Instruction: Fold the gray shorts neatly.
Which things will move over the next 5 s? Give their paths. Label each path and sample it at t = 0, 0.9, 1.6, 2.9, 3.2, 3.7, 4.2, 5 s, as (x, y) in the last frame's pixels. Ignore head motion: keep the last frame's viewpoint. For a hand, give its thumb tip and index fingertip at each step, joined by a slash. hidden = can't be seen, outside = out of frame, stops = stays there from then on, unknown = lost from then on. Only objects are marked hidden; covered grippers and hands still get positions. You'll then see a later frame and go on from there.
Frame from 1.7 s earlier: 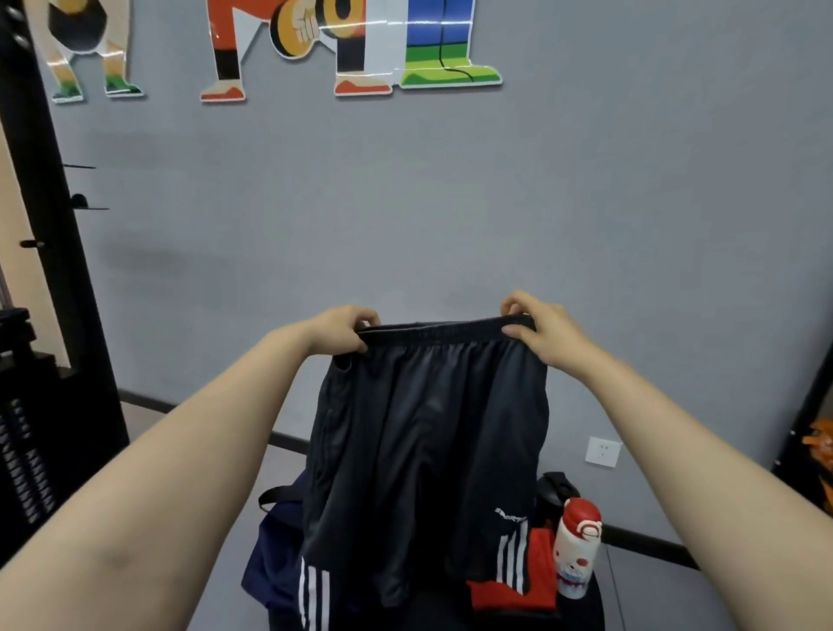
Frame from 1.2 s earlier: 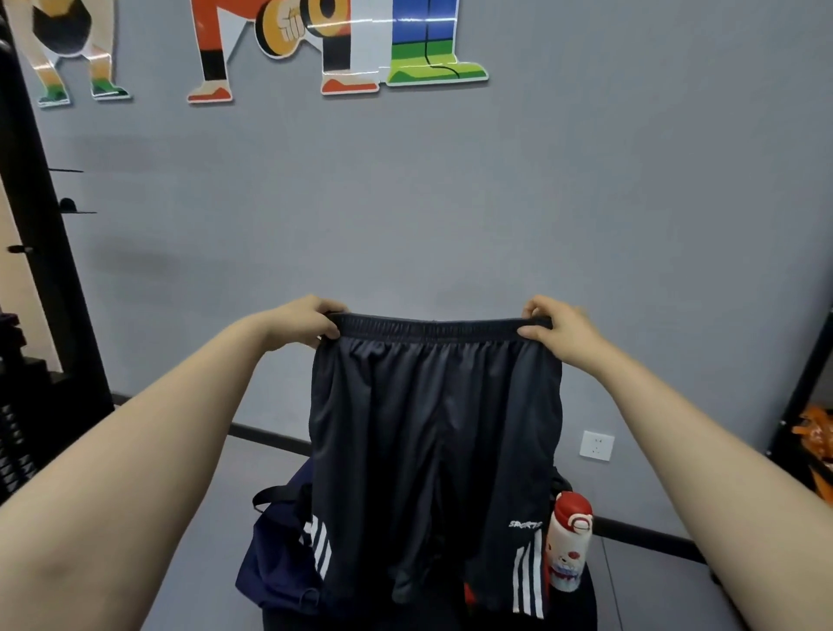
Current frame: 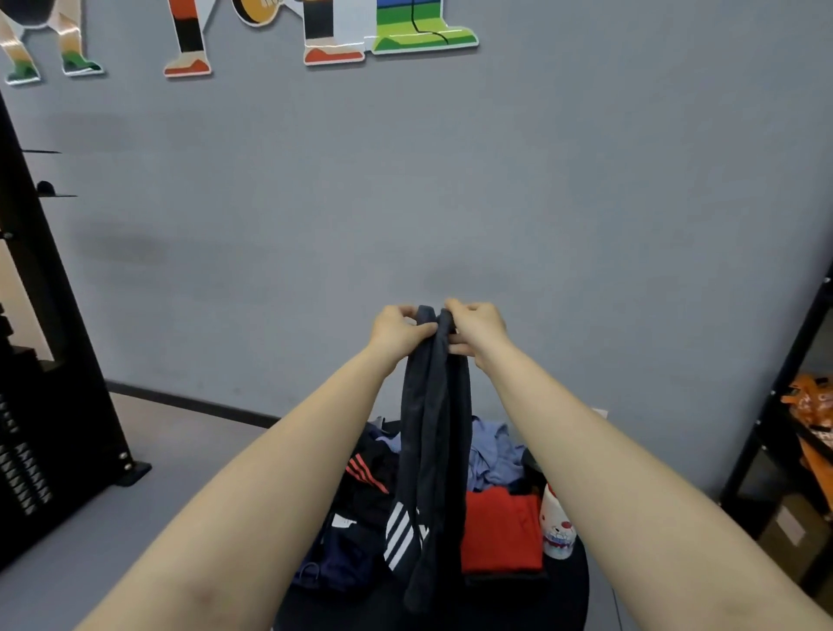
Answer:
gray shorts with white stripes: (432, 455) (412, 451) (427, 427) (454, 514) (458, 603) outside (427, 584) (422, 556)
left hand: (435, 324)/(428, 322) (409, 312)/(419, 299) (384, 318)/(384, 298) (401, 390)/(410, 378) (400, 429)/(407, 427) (384, 497)/(382, 494) (381, 461)/(378, 464) (377, 454)/(374, 457)
right hand: (450, 307)/(449, 318) (445, 335)/(450, 319) (451, 309)/(455, 290) (493, 381)/(496, 360) (508, 429)/(508, 406) (473, 499)/(472, 480) (453, 467)/(456, 452) (432, 455)/(438, 450)

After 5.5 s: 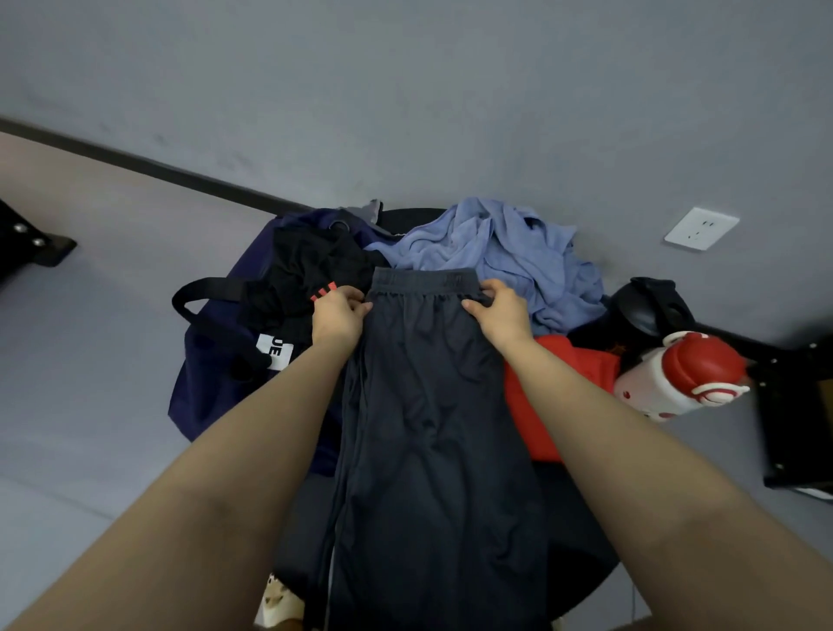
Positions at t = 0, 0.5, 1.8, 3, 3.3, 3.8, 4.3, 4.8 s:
gray shorts with white stripes: (439, 449) (426, 457) (432, 456) (423, 470) (425, 474) (428, 483) (428, 530) (429, 502)
left hand: (367, 304)/(359, 300) (377, 421)/(354, 402) (329, 514)/(322, 510) (314, 578)/(307, 566) (325, 580)/(294, 566) (338, 615)/(311, 580) (338, 630)/(336, 594) (319, 560)/(316, 529)
right hand: (466, 302)/(477, 290) (423, 425)/(426, 394) (372, 560)/(370, 499) (487, 597)/(497, 537) (503, 593)/(518, 539) (506, 604)/(523, 585) (520, 616)/(535, 593) (558, 586)/(547, 557)

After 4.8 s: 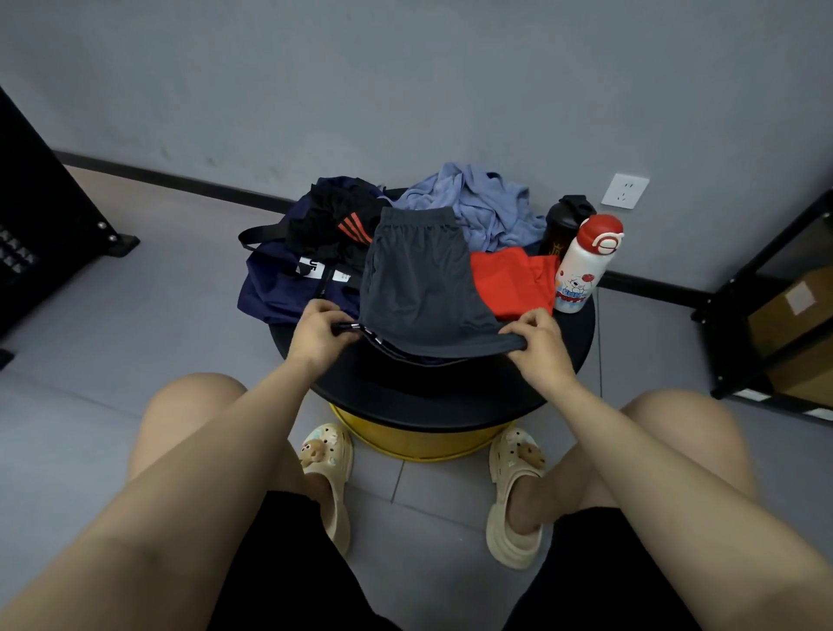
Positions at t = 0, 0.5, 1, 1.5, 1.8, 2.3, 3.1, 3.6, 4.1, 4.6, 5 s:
gray shorts with white stripes: (423, 297) (426, 338) (433, 403) (435, 383) (434, 370) (434, 351) (436, 344) (435, 346) (441, 379) stops
left hand: (355, 333)/(352, 321) (360, 378)/(363, 368) (352, 455)/(348, 449) (357, 350)/(356, 349) (358, 333)/(357, 336) (370, 286)/(367, 296) (377, 286)/(364, 266) (415, 377)/(411, 339) (424, 412)/(424, 375) (421, 365)/(415, 327) (418, 367)/(414, 330)
right hand: (509, 352)/(501, 337) (511, 374)/(499, 365) (524, 439)/(515, 427) (508, 353)/(512, 332) (503, 333)/(503, 316) (496, 297)/(500, 293) (480, 281)/(488, 256) (456, 382)/(447, 345) (465, 395)/(453, 371) (450, 368)/(449, 330) (454, 371)/(452, 334)

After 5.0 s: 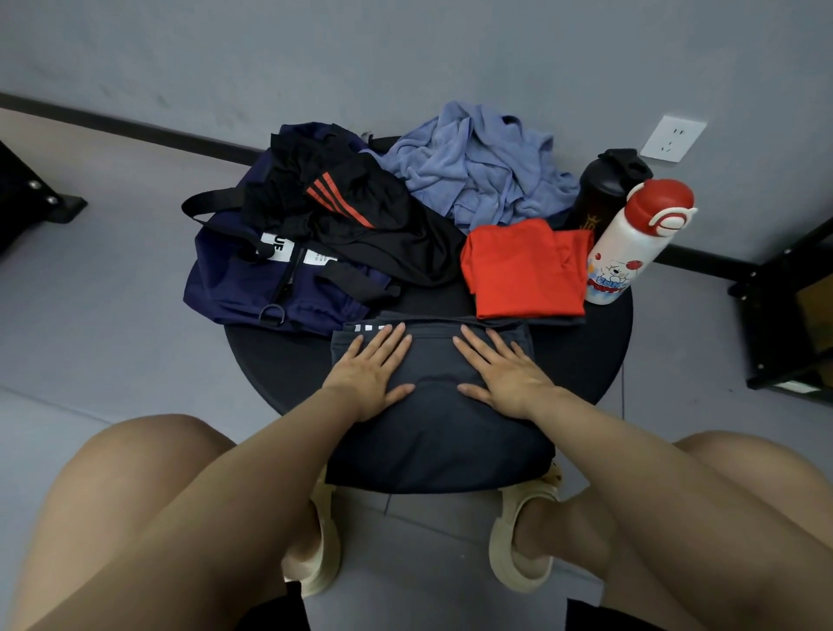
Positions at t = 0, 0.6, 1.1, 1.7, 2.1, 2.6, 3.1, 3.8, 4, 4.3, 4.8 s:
gray shorts with white stripes: (437, 401) (433, 404) (436, 406) (429, 398) (438, 396) (441, 393) (474, 389) (454, 375) (426, 386) (422, 402) (432, 398)
left hand: (412, 381)/(408, 332) (367, 401)/(356, 360) (358, 449)/(338, 450) (366, 419)/(346, 421) (360, 380)/(365, 391) (357, 346)/(362, 354) (457, 339)/(455, 320) (469, 398)/(468, 363) (440, 404)/(440, 364) (380, 361)/(408, 318) (400, 373)/(405, 351)
right hand: (458, 385)/(456, 335) (448, 419)/(447, 369) (438, 449)/(444, 399) (402, 407)/(406, 380) (353, 454)/(379, 393) (395, 442)/(397, 413) (494, 404)/(496, 385) (497, 404)/(481, 393) (463, 399)/(447, 388) (467, 376)/(471, 349) (461, 410)/(463, 389)

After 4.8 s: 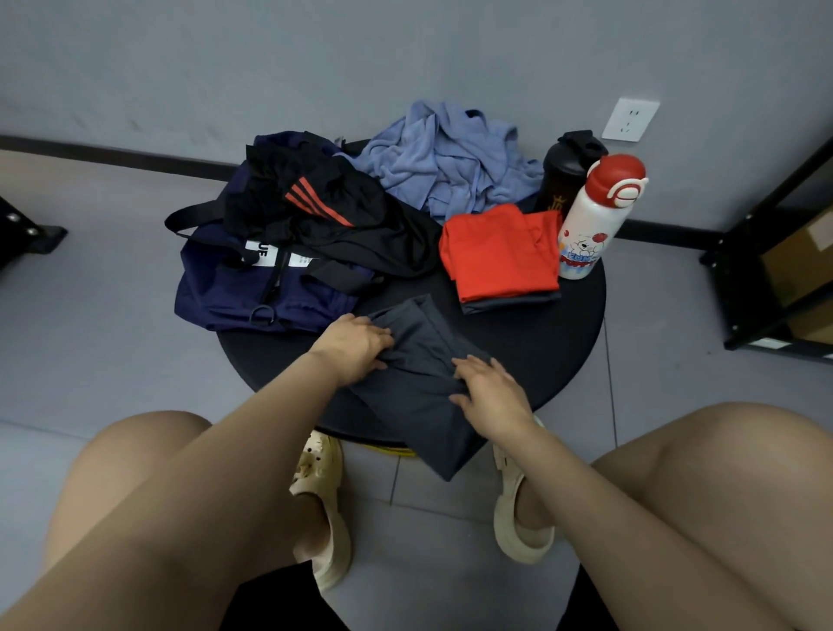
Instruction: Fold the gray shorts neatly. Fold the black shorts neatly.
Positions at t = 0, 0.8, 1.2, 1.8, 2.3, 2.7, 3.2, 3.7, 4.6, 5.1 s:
gray shorts with white stripes: (423, 380) (442, 371) (440, 359) (436, 354) (440, 356) (443, 365) (480, 351) (516, 342) (530, 322) (530, 322)
black shorts with red stripes: (328, 209) (328, 209) (328, 209) (328, 209) (328, 209) (328, 209) (328, 209) (328, 209) (328, 209) (308, 197)
left hand: (390, 360)/(393, 339) (403, 366)/(402, 354) (400, 367)/(398, 337) (394, 323)/(383, 318) (427, 349)/(414, 316) (426, 386)/(404, 359) (464, 356)/(452, 320) (497, 347)/(483, 311) (355, 259)/(338, 224) (249, 210)/(243, 165)
right hand: (451, 388)/(451, 369) (470, 357)/(480, 348) (492, 342)/(500, 342) (477, 336)/(479, 328) (433, 358)/(432, 340) (452, 356)/(457, 340) (490, 345)/(490, 326) (533, 338)/(528, 310) (391, 260)/(400, 221) (300, 193)/(297, 149)

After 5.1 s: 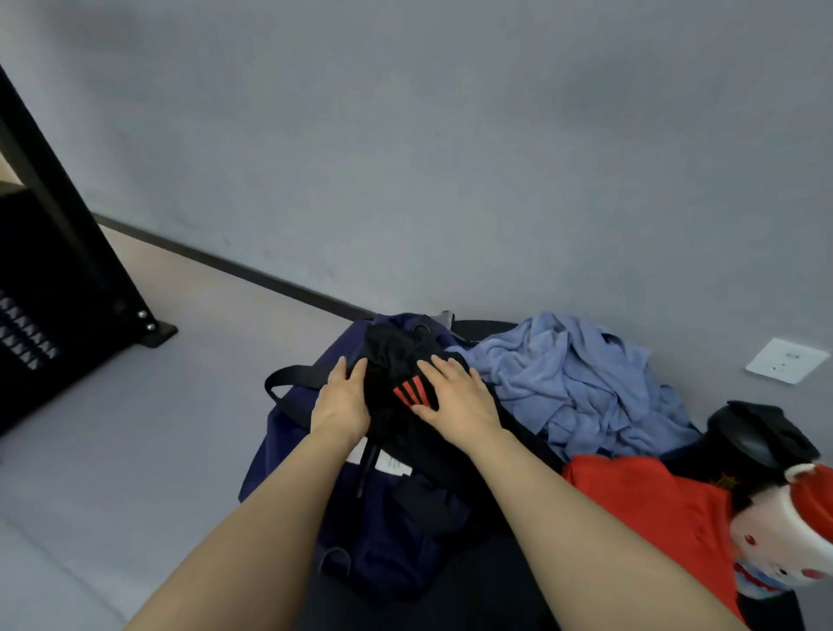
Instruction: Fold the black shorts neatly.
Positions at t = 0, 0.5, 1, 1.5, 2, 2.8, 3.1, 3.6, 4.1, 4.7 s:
black shorts with red stripes: (414, 390) (418, 401) (455, 429) (503, 397) (573, 417) (632, 460) (607, 442) (674, 559) (581, 559) (583, 540)
left hand: (354, 405)/(362, 355) (371, 378)/(370, 364) (420, 306)/(415, 296) (495, 218)/(493, 167) outside unknown
right hand: (413, 400)/(421, 351) (388, 405)/(380, 360) (422, 316)/(428, 315) (547, 137)/(544, 146) outside unknown

